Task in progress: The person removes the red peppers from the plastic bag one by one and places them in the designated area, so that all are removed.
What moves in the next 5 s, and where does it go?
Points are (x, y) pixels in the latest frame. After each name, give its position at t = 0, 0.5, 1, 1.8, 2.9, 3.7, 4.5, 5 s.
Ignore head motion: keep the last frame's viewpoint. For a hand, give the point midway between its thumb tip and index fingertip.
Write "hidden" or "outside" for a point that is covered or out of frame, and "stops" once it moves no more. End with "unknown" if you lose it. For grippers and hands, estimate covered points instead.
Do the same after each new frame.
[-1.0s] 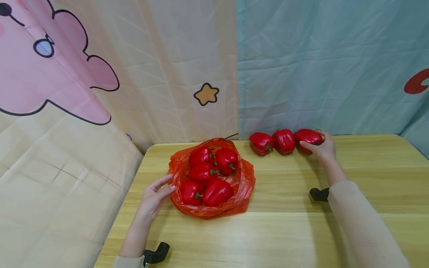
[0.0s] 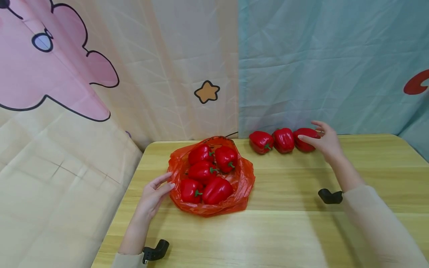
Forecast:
right hand: (306, 127) (283, 133) (255, 155) (225, 177) (219, 187) (216, 189) (216, 187) (215, 184)

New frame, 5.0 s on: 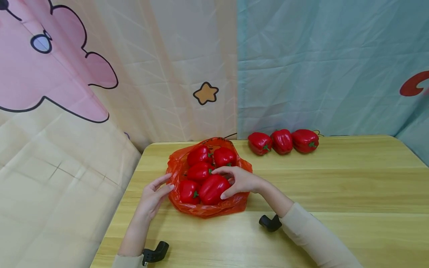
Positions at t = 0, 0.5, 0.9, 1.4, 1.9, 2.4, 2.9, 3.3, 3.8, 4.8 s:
red bell pepper: (214, 189) (216, 184) (220, 180) (231, 172) (246, 167) (264, 168) (275, 172) (278, 176) (279, 176) (275, 168)
right hand: (214, 185) (217, 180) (221, 176) (233, 169) (250, 164) (268, 165) (280, 168) (283, 171) (283, 171) (280, 163)

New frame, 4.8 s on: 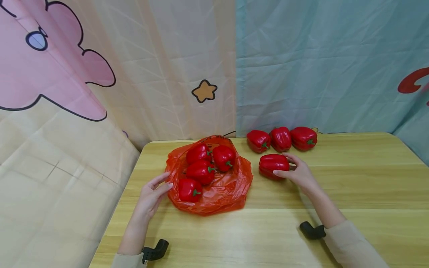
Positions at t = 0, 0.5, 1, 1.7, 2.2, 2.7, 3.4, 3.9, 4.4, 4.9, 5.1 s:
red bell pepper: (274, 166) (272, 162) (270, 161) (267, 160) stops
right hand: (279, 161) (276, 157) (274, 155) (274, 156) (275, 156) (277, 153) (259, 154) (230, 165) (203, 179) (188, 187) (185, 189)

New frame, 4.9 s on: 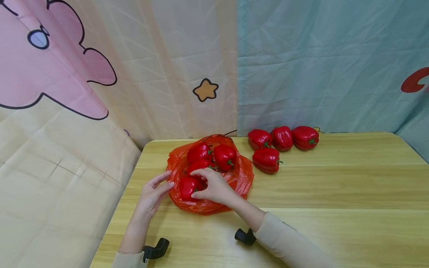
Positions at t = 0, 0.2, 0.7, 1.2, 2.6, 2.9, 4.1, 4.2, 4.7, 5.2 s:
red bell pepper: (191, 188) (191, 188) (190, 189) (190, 190) (192, 188) (193, 187) (204, 175) (206, 173) (218, 170) (232, 166)
right hand: (188, 186) (186, 187) (183, 190) (183, 191) (189, 189) (191, 188) (206, 176) (209, 175) (222, 170) (235, 166)

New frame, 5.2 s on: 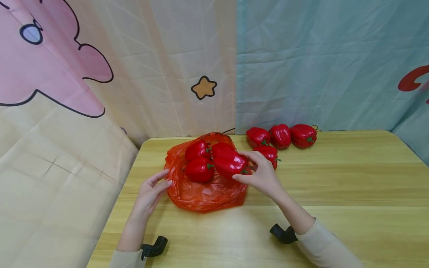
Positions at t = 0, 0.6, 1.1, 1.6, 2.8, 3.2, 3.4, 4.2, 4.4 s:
red bell pepper: (231, 165) (246, 162) (259, 161) (270, 161) (294, 156) (301, 156) (301, 157) (297, 159) (295, 159)
right hand: (234, 164) (250, 163) (262, 162) (274, 160) (299, 155) (307, 155) (307, 155) (302, 157) (300, 156)

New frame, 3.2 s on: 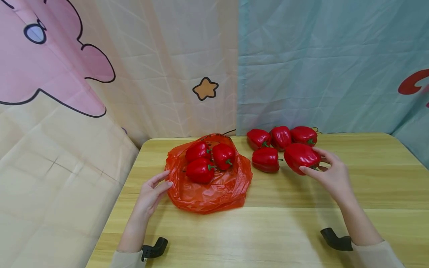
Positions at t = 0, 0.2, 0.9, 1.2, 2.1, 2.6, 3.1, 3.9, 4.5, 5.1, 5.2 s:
red bell pepper: (302, 158) (302, 158) (298, 161) (296, 161) stops
right hand: (307, 157) (308, 157) (303, 158) (300, 158) (296, 158) (298, 155) (292, 148) (248, 147) (222, 151) stops

